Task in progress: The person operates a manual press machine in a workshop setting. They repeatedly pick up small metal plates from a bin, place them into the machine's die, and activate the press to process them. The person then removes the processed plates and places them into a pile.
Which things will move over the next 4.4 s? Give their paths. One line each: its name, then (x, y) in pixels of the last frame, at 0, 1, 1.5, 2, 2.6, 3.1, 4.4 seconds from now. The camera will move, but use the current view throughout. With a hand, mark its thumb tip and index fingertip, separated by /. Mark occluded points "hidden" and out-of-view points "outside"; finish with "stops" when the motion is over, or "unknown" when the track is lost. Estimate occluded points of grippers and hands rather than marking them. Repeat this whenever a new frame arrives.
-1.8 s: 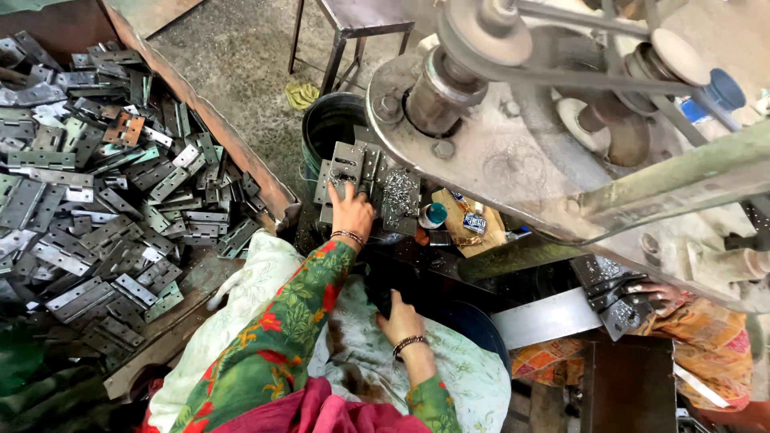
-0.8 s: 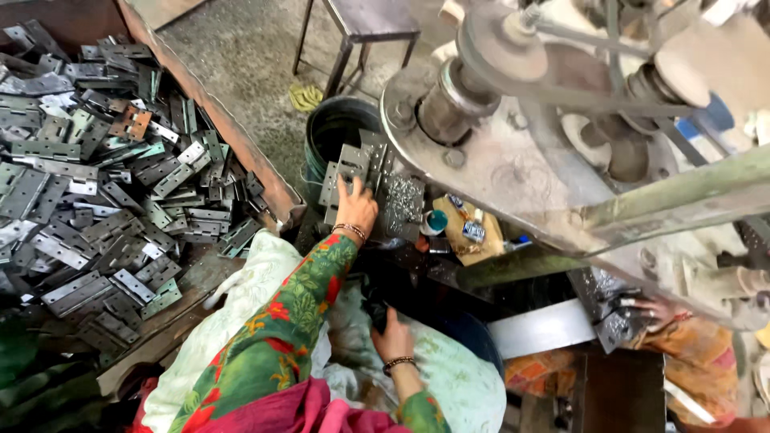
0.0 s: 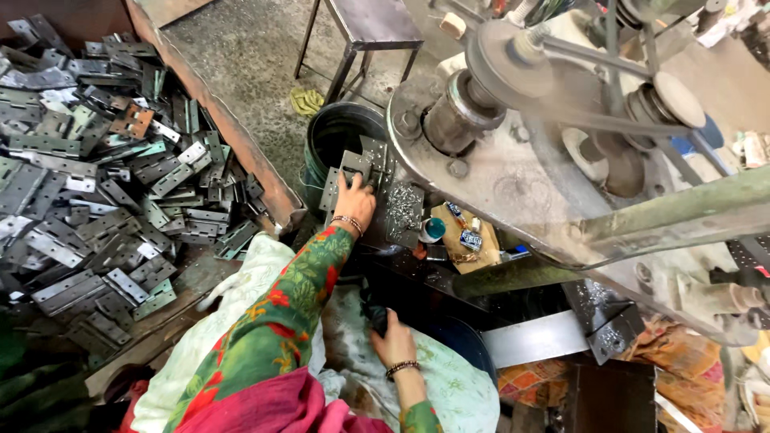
black press lever handle: (377, 318) (372, 317) (378, 315) (391, 301) (387, 337) (377, 285) (376, 318)
small steel hinge: (366, 182) (375, 174) (363, 210) (368, 246) (400, 231) (362, 218) (368, 189)
left hand: (369, 203)/(366, 203) (377, 196)/(375, 195) (363, 240)/(358, 235) (366, 263)/(367, 255) (364, 222)/(375, 211) (365, 239)/(361, 234) (374, 204)/(371, 203)
right hand: (371, 334)/(387, 311) (367, 335)/(386, 313) (372, 329)/(389, 307) (386, 300)/(404, 282) (402, 247)/(413, 237) (376, 291)/(384, 269) (373, 330)/(390, 308)

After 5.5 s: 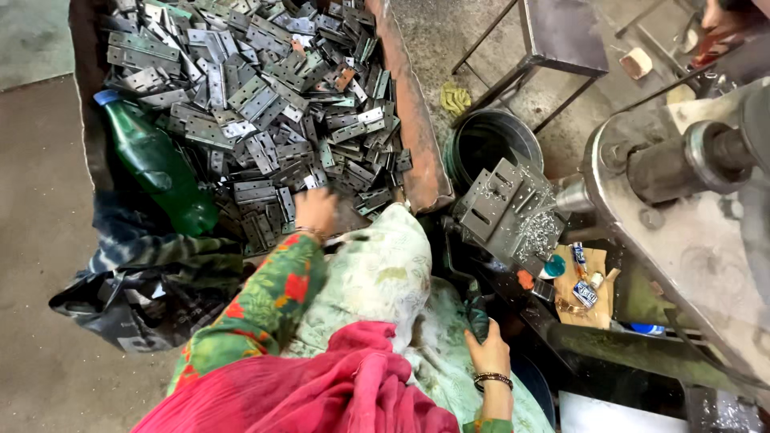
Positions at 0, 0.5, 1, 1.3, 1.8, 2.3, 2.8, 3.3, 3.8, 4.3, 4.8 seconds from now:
black press lever handle: (478, 320) (473, 319) (470, 323) (465, 319) (465, 320) (465, 322) (468, 322) (463, 323) (455, 326) (451, 322) (448, 317)
small steel hinge: hidden (319, 179) (521, 228) (496, 222) (491, 192) (492, 224) (487, 223) (490, 215) (493, 207) (496, 203) (498, 199)
left hand: (332, 208)/(336, 198) (329, 199)/(339, 185) (497, 238)/(524, 238) (478, 233)/(498, 229) (479, 219)/(498, 201) (484, 252)/(488, 238) (480, 241)/(477, 239) (490, 233)/(483, 231) (489, 227)/(485, 224) (495, 220)/(491, 216) (493, 219)/(490, 216)
right hand: (466, 332)/(486, 319) (464, 334)/(483, 320) (459, 330)/(481, 316) (453, 331)/(477, 316) (455, 331)/(477, 315) (455, 332)/(479, 316) (456, 330)/(478, 329) (452, 331)/(472, 326) (446, 333)/(467, 322) (445, 330)/(464, 320) (436, 330)/(460, 319)

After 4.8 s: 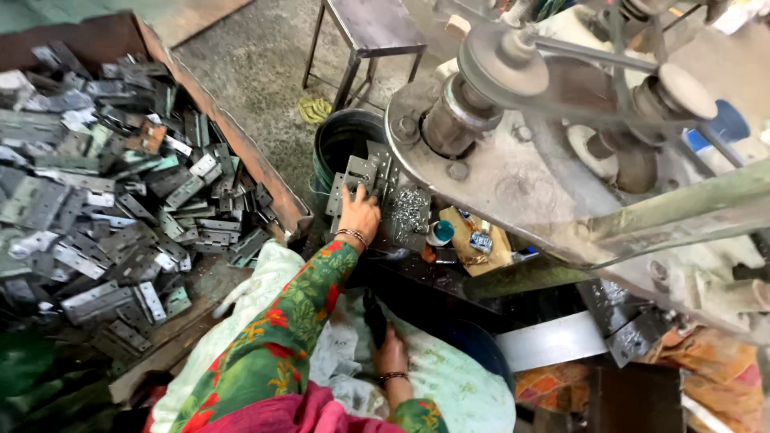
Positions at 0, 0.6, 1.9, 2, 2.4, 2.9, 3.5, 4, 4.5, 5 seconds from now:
black press lever handle: (375, 320) (377, 321) (382, 316) (382, 317) (395, 301) (383, 322) (382, 320) (374, 316) (376, 320) (374, 324)
small steel hinge: (371, 194) (375, 181) (361, 227) (363, 232) (370, 244) (354, 204) (368, 210) (365, 201) (369, 200) (367, 193)
left hand: (373, 213)/(371, 211) (376, 200)/(373, 198) (359, 246)/(356, 243) (359, 256)/(356, 251) (363, 256)/(367, 245) (356, 227)/(358, 215) (372, 229)/(366, 226) (368, 223)/(366, 218) (371, 220)/(368, 214) (369, 217)/(367, 211)
right hand: (369, 337)/(388, 316) (373, 336)/(391, 316) (377, 330)/(392, 307) (376, 332)/(391, 309) (390, 299)/(405, 282) (388, 257)/(388, 238) (377, 335)/(394, 304) (371, 335)/(387, 313) stops

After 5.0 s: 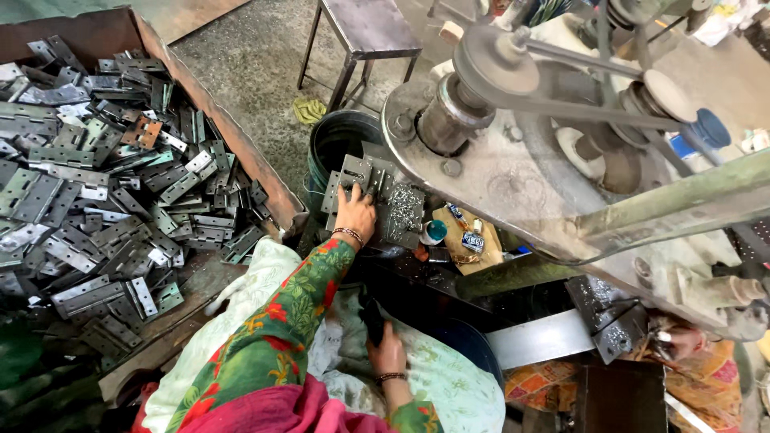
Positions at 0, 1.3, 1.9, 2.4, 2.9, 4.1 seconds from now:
black press lever handle: (373, 322) (398, 312) (407, 295) (405, 296) (393, 300) (386, 306)
small steel hinge: hidden hidden hidden (145, 297) (186, 256) (375, 200)
left hand: (369, 215)/(367, 210) (339, 219)/(339, 199) (172, 296)/(159, 279) (163, 313)/(138, 289) (206, 268)/(186, 254) (375, 220)/(373, 219)
right hand: (369, 332)/(387, 314) (390, 321)/(404, 304) (404, 312)/(419, 293) (402, 316)/(417, 296) (391, 317)/(407, 298) (378, 318)/(396, 305)

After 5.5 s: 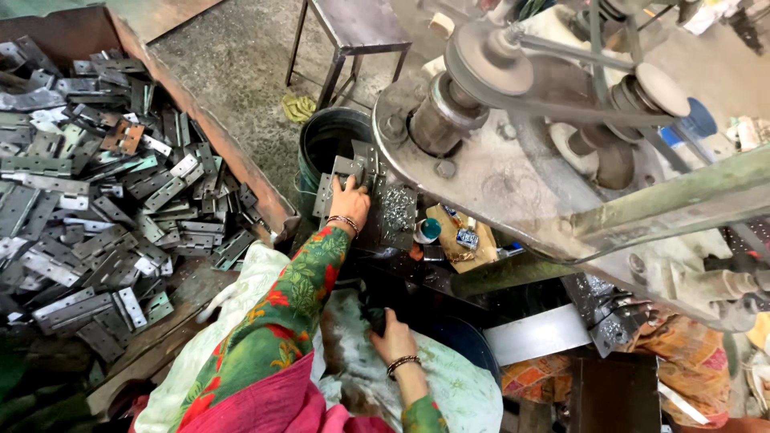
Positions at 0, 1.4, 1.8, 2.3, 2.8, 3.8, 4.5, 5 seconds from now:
black press lever handle: (375, 319) (382, 336) (386, 358) (386, 366) (386, 366) (376, 330) (375, 325) (374, 331)
small steel hinge: (362, 184) (356, 195) (355, 242) (390, 240) (355, 226) (359, 210) (360, 195) (357, 202)
left hand: (364, 203)/(363, 203) (358, 220)/(355, 217) (349, 268)/(348, 261) (365, 241)/(367, 229) (356, 247)/(356, 239) (364, 229)/(359, 231) (362, 216)/(360, 212) (360, 224)/(357, 220)
right hand: (371, 335)/(388, 311) (368, 334)/(384, 313) (368, 332)/(386, 309) (400, 251)/(406, 243) (372, 270)/(371, 253) (370, 334)/(387, 321) (370, 335)/(386, 315) (370, 335)/(386, 312)

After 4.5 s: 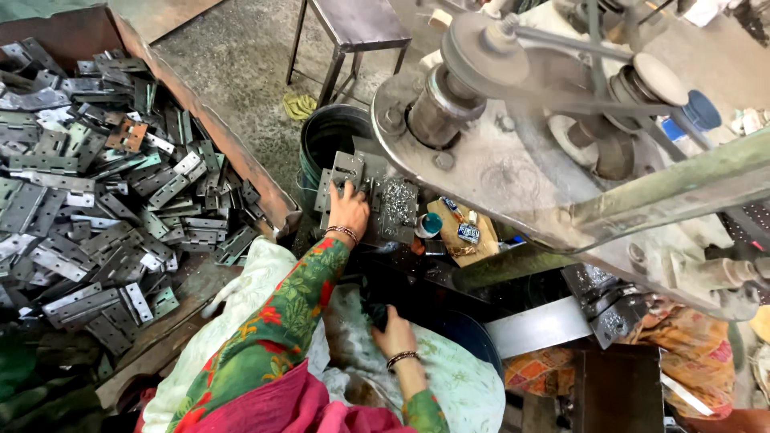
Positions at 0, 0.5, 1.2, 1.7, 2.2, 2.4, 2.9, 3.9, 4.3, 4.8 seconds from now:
black press lever handle: (378, 315) (377, 321) (372, 322) (362, 319) (365, 320) (360, 318) (352, 315) (379, 317) (394, 314) (400, 319)
small steel hinge: hidden hidden hidden hidden hidden hidden (134, 313) (331, 216) (366, 222) (384, 220)
left hand: (363, 211)/(361, 208) (361, 219)/(358, 215) (367, 212)/(363, 208) (370, 207)/(367, 205) (277, 237)/(276, 218) (194, 292)/(181, 276) (158, 320)/(122, 312) (335, 222)/(325, 199) (367, 236)/(365, 216) (389, 253)/(399, 237)
right hand: (372, 329)/(388, 309) (372, 329)/(388, 307) (370, 330)/(386, 311) (365, 330)/(382, 308) (398, 314)/(412, 292) (398, 312)/(412, 291) (395, 312)/(410, 291) (379, 318)/(395, 296) (375, 321)/(393, 297) (375, 322)/(390, 300)

